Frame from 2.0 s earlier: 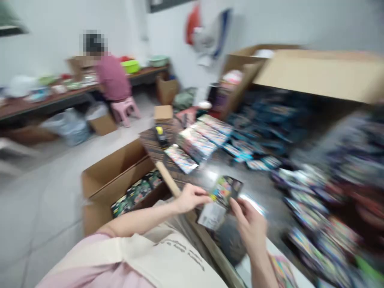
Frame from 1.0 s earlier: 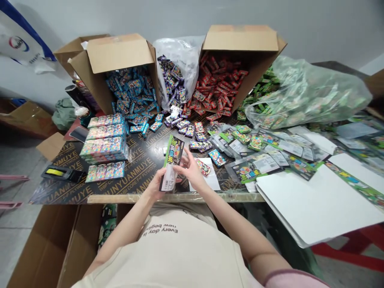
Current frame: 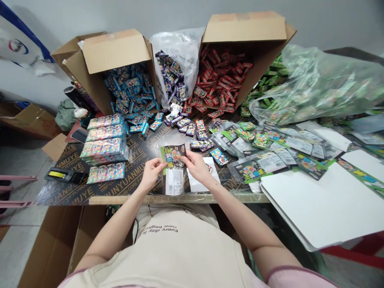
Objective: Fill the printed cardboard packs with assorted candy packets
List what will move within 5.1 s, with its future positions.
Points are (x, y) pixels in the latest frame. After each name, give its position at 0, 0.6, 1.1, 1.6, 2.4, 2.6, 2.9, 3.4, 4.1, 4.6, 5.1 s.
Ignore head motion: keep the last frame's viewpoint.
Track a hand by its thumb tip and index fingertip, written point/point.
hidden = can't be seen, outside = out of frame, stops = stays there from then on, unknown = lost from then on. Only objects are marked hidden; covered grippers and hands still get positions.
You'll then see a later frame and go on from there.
green and black printed pack: (173, 169) (169, 156) (173, 165) (172, 172) (171, 175) (172, 177) (172, 178) (173, 179) (173, 181) (146, 171) (135, 173)
blue candy packet: (167, 150) (167, 150) (167, 150) (167, 150) (167, 150) (167, 150) (167, 150) (167, 150) (167, 150) (170, 149) (163, 162)
left hand: (169, 163)/(164, 168) (168, 168)/(167, 163) (167, 166)/(166, 161) (168, 169)/(168, 163) (166, 168)/(167, 164) (168, 169)/(170, 168) (168, 169)/(169, 169) (166, 176)/(172, 173) (163, 182)/(170, 178) (135, 165)/(126, 156) (162, 164)/(160, 161)
right hand: (179, 157)/(178, 160) (173, 175)/(174, 170) (174, 162)/(174, 159) (174, 160)/(176, 158) (178, 164)/(177, 162) (179, 167)/(177, 165) (178, 166)/(176, 166) (182, 169)/(178, 167) (182, 188)/(177, 176) (173, 152)/(169, 139) (169, 167)/(162, 149)

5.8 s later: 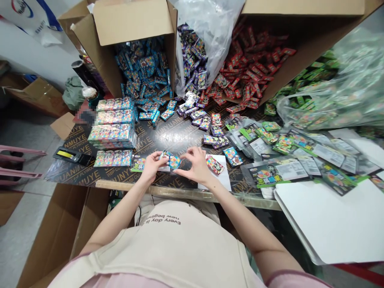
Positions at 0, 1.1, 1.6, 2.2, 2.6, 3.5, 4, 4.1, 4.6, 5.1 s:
green and black printed pack: (144, 164) (162, 166) (170, 159) (169, 156) stops
blue candy packet: (172, 161) (184, 166) hidden hidden hidden hidden hidden hidden hidden hidden
purple candy packet: (214, 141) (214, 141) (214, 141) (193, 146) (191, 165) (197, 155) (190, 155) (182, 149) (185, 150) (182, 155)
left hand: (171, 159)/(167, 155) (170, 175)/(172, 148) (176, 169)/(177, 146) (195, 150)/(195, 149) (190, 155)/(190, 147) (193, 160)/(192, 158) (192, 159)/(188, 154) (185, 153)/(182, 150) (179, 145)/(184, 150) (186, 153)/(180, 151)
right hand: (173, 171)/(179, 157) (181, 177)/(182, 153) (199, 153)/(203, 139) (197, 153)/(192, 143) (189, 174)/(189, 149) (195, 154)/(195, 142) (205, 105)/(219, 76) (203, 118)/(222, 86) (185, 162)/(193, 132) (183, 166)/(184, 141)

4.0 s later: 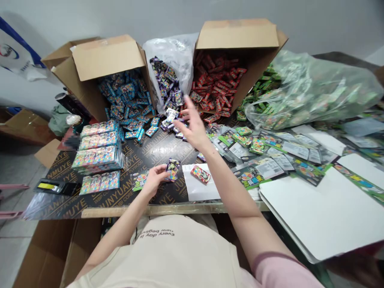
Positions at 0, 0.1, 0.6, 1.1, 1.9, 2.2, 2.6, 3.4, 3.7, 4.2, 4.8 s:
green and black printed pack: (143, 179) (143, 179) (143, 179) (143, 179) (150, 175) (151, 173) (154, 170) (152, 174) (152, 173) (141, 176) (141, 176)
purple candy packet: (173, 169) (165, 164) (167, 165) (165, 171) (177, 168) (174, 172) hidden hidden hidden hidden hidden
red candy packet: (197, 131) (197, 131) (197, 131) (197, 131) (197, 131) (197, 131) (197, 131) (197, 131) (198, 128) (176, 162) (174, 171)
left hand: (173, 173)/(171, 169) (166, 168)/(164, 165) (159, 161)/(166, 165) (167, 168)/(163, 166) (162, 184)/(161, 160) (160, 182)/(158, 156) (162, 177)/(159, 158) (161, 181)/(162, 163) (162, 182)/(163, 162) (176, 162)/(174, 159) (168, 166)/(171, 167)
right hand: (173, 125)/(181, 100) (175, 136)/(185, 108) (167, 177)/(170, 147) (166, 181)/(164, 157) (176, 176)/(176, 157) (174, 182)/(173, 157) (177, 170)/(180, 155) (199, 142)/(199, 134) (200, 132)/(194, 121) (181, 156)/(170, 165) (175, 182)/(176, 156)

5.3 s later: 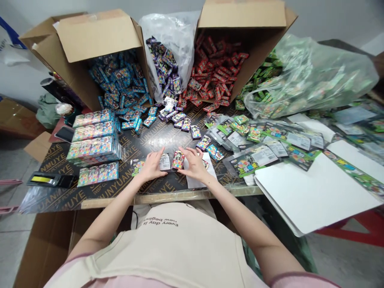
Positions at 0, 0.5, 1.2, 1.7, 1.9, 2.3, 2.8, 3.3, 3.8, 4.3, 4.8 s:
green and black printed pack: (151, 165) (158, 161) (152, 168) (143, 169) (143, 169) (143, 169) (151, 166) (160, 163) (174, 170) stops
green candy packet: (238, 120) (238, 120) (245, 115) (183, 154) (177, 158) (162, 162) (178, 160) (174, 159) hidden hidden hidden
left hand: (165, 173)/(164, 147) (172, 168)/(161, 141) (169, 170)/(170, 157) (182, 157)/(178, 161) (176, 161)/(173, 162) (166, 154)/(161, 148) (163, 175)/(160, 152) (165, 173)/(160, 146) (161, 154)/(167, 157) (167, 153)/(166, 151) (171, 153)/(169, 152)
right hand: (177, 171)/(177, 150) (177, 166)/(182, 144) (239, 116)/(243, 114) (185, 154)/(182, 140) (176, 169)/(176, 143) (170, 174)/(172, 161) (181, 168)/(178, 150) (177, 167)/(176, 143) (175, 145)/(178, 141) (180, 150)/(181, 147) (177, 150)/(179, 150)

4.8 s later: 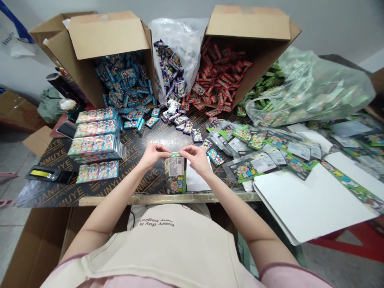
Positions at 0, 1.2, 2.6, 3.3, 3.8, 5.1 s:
green and black printed pack: (175, 174) (171, 178) (168, 174) (157, 156) (168, 163) (167, 176)
left hand: (174, 154)/(171, 154) (161, 198)/(172, 198) (164, 161)/(164, 163) (143, 145)/(141, 145) (159, 167)/(150, 152) (160, 167)/(170, 164)
right hand: (179, 151)/(181, 152) (188, 198)/(183, 199) (167, 156)/(172, 156) (180, 145)/(181, 139) (180, 153)/(183, 143) (189, 157)/(189, 159)

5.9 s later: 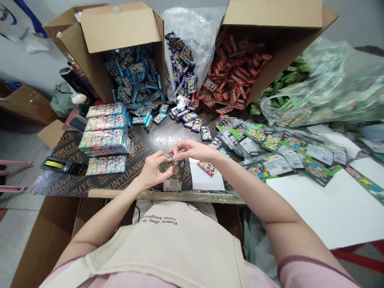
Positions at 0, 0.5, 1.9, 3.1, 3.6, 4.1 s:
green and black printed pack: (173, 174) (172, 175) (114, 161) (106, 162) stops
green and black printed pack: hidden hidden hidden (193, 142) (174, 162) (170, 167)
left hand: (173, 166)/(174, 163) (175, 165)/(169, 155) (120, 170)/(110, 157) (166, 141)/(160, 135) (171, 155)/(183, 156) (173, 162)/(180, 158)
right hand: (173, 159)/(177, 158) (169, 156)/(174, 154) (236, 153)/(235, 144) (200, 124)/(201, 128) (174, 148)/(184, 134) (178, 162)/(172, 145)

